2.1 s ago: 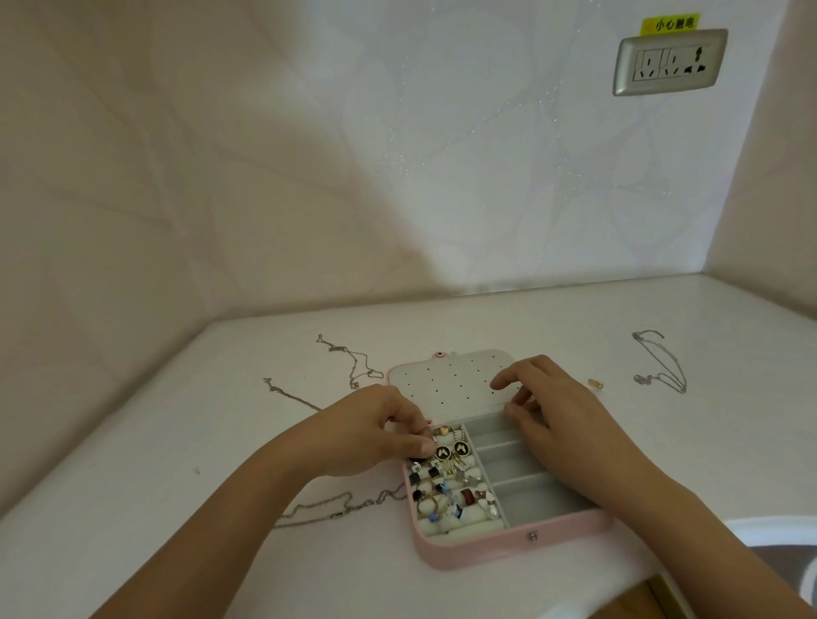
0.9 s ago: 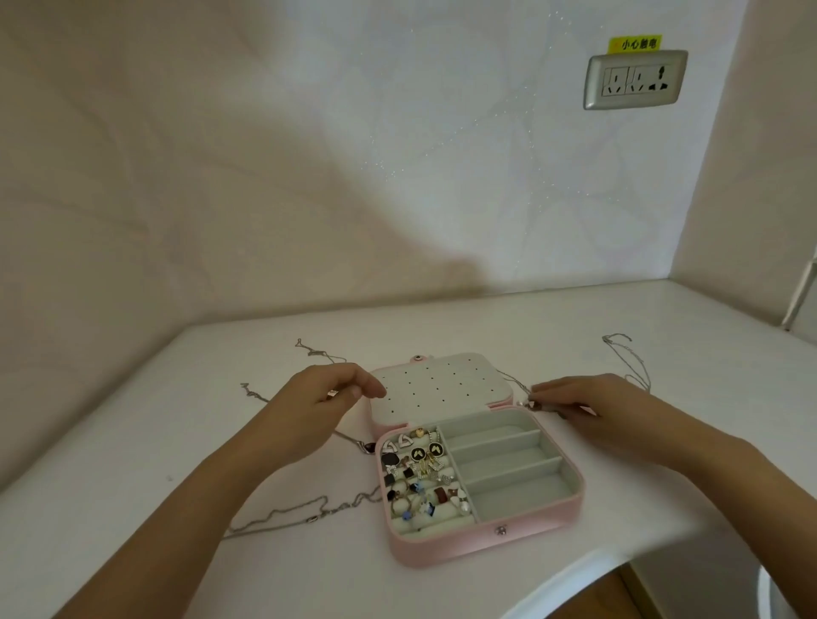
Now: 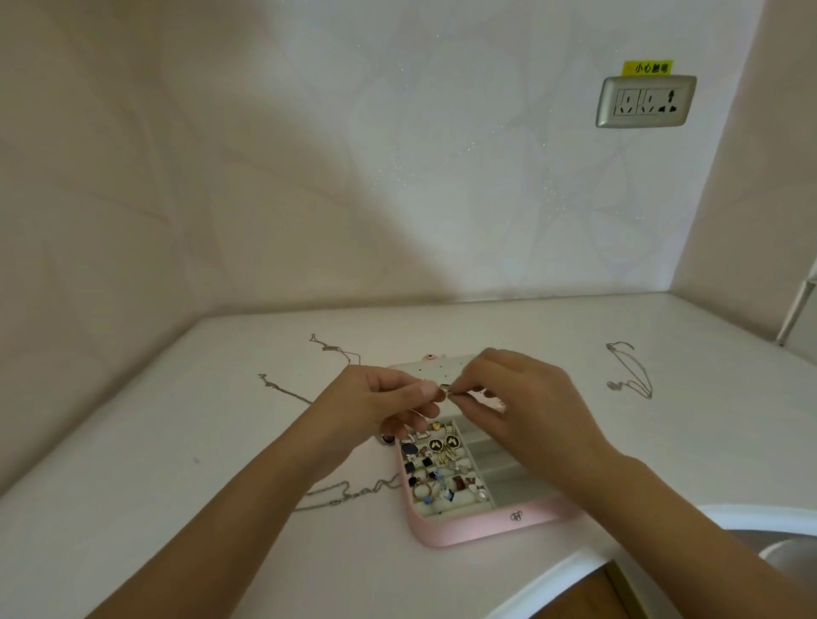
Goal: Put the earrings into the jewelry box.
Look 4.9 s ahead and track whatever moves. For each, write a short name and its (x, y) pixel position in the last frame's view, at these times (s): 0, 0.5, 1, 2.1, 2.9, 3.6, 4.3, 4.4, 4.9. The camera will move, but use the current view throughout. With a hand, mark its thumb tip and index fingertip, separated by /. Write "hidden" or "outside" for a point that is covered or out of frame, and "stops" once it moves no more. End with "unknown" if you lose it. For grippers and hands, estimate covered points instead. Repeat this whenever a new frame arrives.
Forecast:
black square earring: (446, 388) (396, 378) (396, 392) (408, 434) (415, 383) (414, 438) (421, 453) (424, 454) (431, 449)
left hand: (438, 389)/(445, 398) (392, 373)/(398, 380) (394, 390)/(400, 390) (411, 429)/(422, 427) (412, 379)/(415, 384) (421, 428)/(433, 427) (434, 437)/(438, 448) (439, 439)/(443, 447) (439, 439)/(430, 425)
right hand: (452, 391)/(456, 395) (415, 424)/(414, 423) (407, 443)/(419, 421) (415, 455)/(419, 436) (410, 385)/(422, 387) (469, 385)/(460, 392) (483, 392)/(463, 401) stops

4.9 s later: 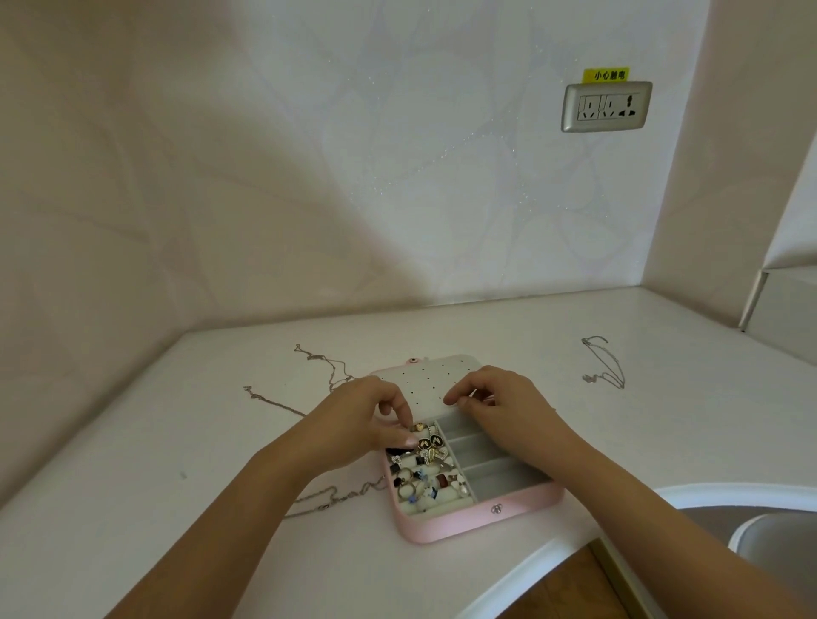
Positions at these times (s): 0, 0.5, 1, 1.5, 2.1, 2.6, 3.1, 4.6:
pink jewelry box: (457, 452) (457, 452) (464, 448) (445, 455) (414, 478) stops
black square earring: (411, 448) (362, 469) stops
white flower earring: hidden hidden hidden hidden (518, 370) (430, 380) (406, 393) (401, 518)
left hand: (422, 439)/(412, 425) (424, 420)/(407, 416) (388, 404)/(367, 411) (367, 422)/(352, 427) (356, 395)/(348, 396) (425, 406)/(425, 388) (404, 389)/(414, 376) (412, 508)/(412, 506)
right hand: (463, 395)/(442, 402) (497, 379)/(477, 385) (589, 401)/(550, 387) (528, 401)/(497, 403) (512, 355)/(511, 352) (446, 376)/(436, 357) (410, 401)/(416, 381) (443, 449)/(425, 456)

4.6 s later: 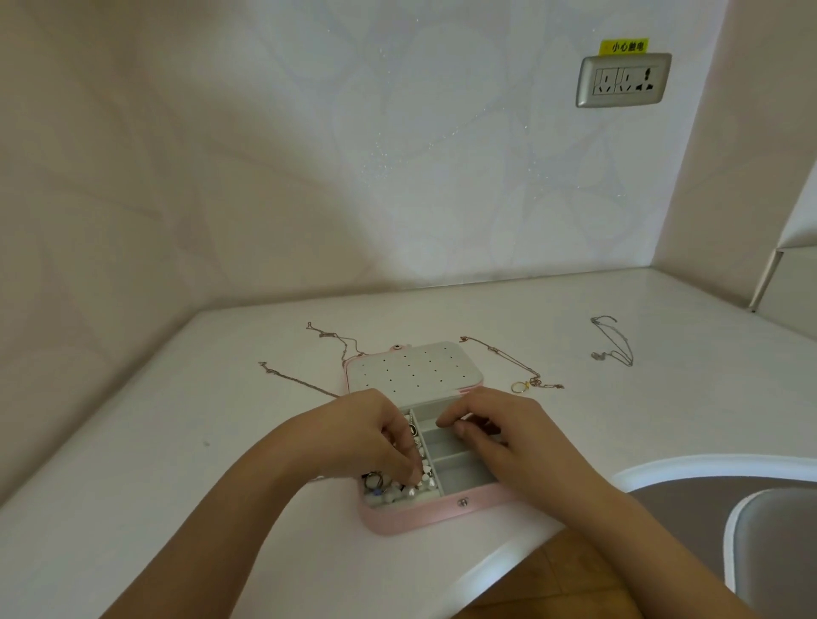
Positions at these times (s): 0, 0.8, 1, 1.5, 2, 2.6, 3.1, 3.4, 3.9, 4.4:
pink jewelry box: (431, 437) (437, 434) (436, 434) (435, 434) (435, 415) (299, 337) (205, 326) (178, 323) (193, 319) (277, 363)
gold ring: (520, 387) (518, 396) (518, 399) (475, 436) (235, 315) stops
black pendant necklace: (301, 382) (301, 382) (301, 382) (301, 382) (301, 382) (301, 382) (301, 382) (298, 415) (371, 419) (407, 424)
left hand: (426, 473)/(427, 472) (366, 379)/(349, 402) (360, 386)/(344, 401) (367, 393)/(347, 420) (363, 364)/(375, 391) (234, 299)/(248, 322) (131, 308)/(136, 326) (99, 305)/(105, 324) (115, 301)/(124, 320) (202, 333)/(226, 354)
right hand: (456, 420)/(438, 426) (525, 383)/(508, 388) (520, 401)/(508, 394) (466, 428)/(458, 422) (513, 404)/(502, 388) (527, 388)/(509, 383) (403, 437)/(376, 401) (406, 425)/(370, 418) (471, 421)/(439, 427) (424, 391)/(423, 359)

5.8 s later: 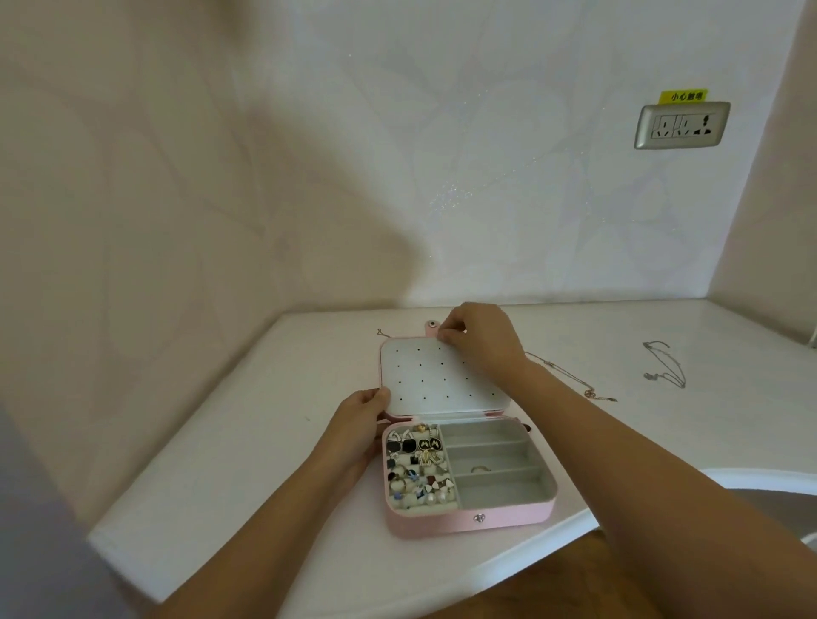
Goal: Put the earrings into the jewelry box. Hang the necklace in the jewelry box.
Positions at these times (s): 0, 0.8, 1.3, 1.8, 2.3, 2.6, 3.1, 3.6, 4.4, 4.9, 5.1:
pink jewelry box: (460, 440) (454, 436) (445, 426) (448, 428) (447, 433) (393, 424) (288, 449) (344, 457) (383, 468) (391, 480) (391, 480)
silver chain necklace: hidden hidden hidden hidden hidden hidden hidden (484, 423) (505, 430) stops
left hand: (386, 393)/(398, 401) (377, 372)/(400, 385) (390, 385)/(406, 381) (413, 413)/(407, 380) (412, 382)/(417, 394) (347, 372)/(356, 382) (244, 402)/(256, 420) (300, 412)/(303, 434) (334, 415)/(299, 411) (377, 424)/(383, 402) (397, 423)/(408, 405)
right hand: (443, 332)/(441, 338) (460, 322)/(461, 327) (477, 515)/(454, 469) (478, 526)/(477, 434) (474, 537)/(462, 479) (470, 491)/(457, 443) (367, 473)/(343, 441) (503, 455)/(476, 420) (534, 459)/(530, 454) (529, 413)/(532, 426) (504, 368)/(505, 376)

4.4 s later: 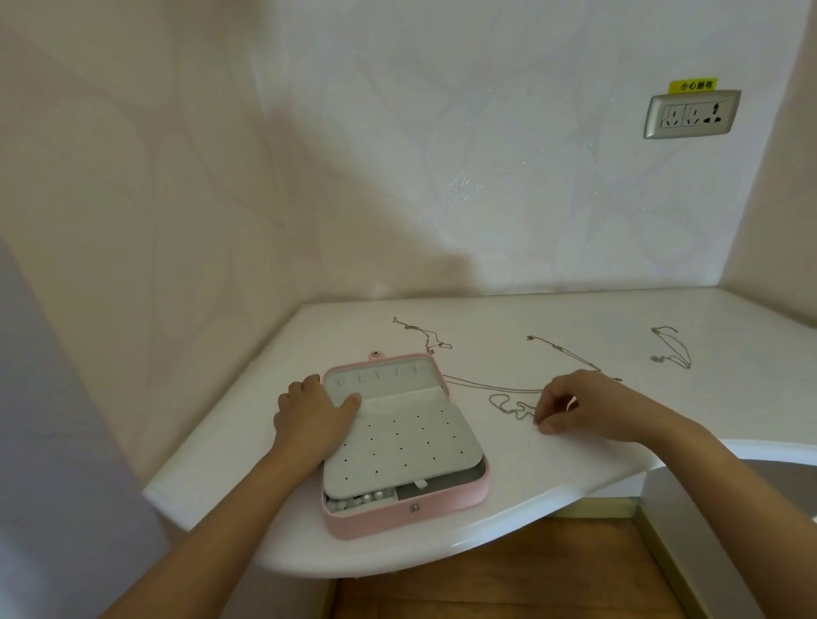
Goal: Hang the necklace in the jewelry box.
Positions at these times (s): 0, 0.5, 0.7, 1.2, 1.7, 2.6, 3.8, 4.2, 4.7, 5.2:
pink jewelry box: (400, 443) (408, 450) (408, 450) (408, 450) (408, 450) (414, 446) (414, 432) stops
silver chain necklace: (514, 407) (519, 408) (516, 402) (470, 356) (404, 291) (348, 317) (313, 281) (340, 301) (347, 320) (351, 347)
left hand: (355, 390)/(323, 388) (395, 395)/(401, 377) (414, 393)/(424, 377) (418, 339)/(431, 355) (338, 309)/(343, 320) (362, 411)/(340, 412) (361, 384)/(352, 389) stops
right hand: (540, 430)/(537, 425) (535, 388)/(539, 399) (512, 344)/(512, 351) (418, 303)/(410, 304) (426, 280)/(427, 298) (342, 270)/(342, 276) (315, 208)/(325, 217) (318, 220)/(329, 230) (327, 248)/(337, 258) (344, 311)/(345, 317)

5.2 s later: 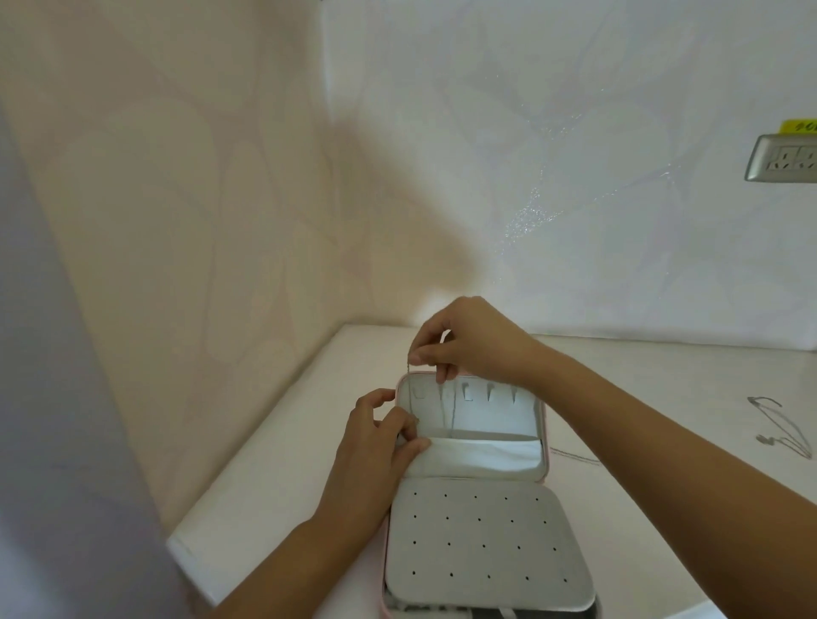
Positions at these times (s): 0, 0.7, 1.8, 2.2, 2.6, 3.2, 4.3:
pink jewelry box: (483, 504) (484, 505) (479, 522) (475, 523) (477, 534) (484, 532) (484, 532)
silver chain necklace: (430, 406) (424, 409) (422, 440) stops
black pendant necklace: (572, 456) (572, 456) (572, 456) (586, 459) (615, 461) (570, 444) (562, 371)
left hand: (425, 436)/(415, 440) (425, 437)/(416, 439) (425, 446)/(415, 452) (412, 449)/(400, 462) (415, 458)/(404, 455) (463, 429)/(460, 427) (476, 405)/(470, 399)
right hand: (413, 353)/(413, 360) (414, 381)/(425, 376) (613, 413)/(596, 424) (628, 465)/(628, 465) (652, 452)/(654, 456) (514, 425)/(522, 429) (507, 267)/(504, 274)

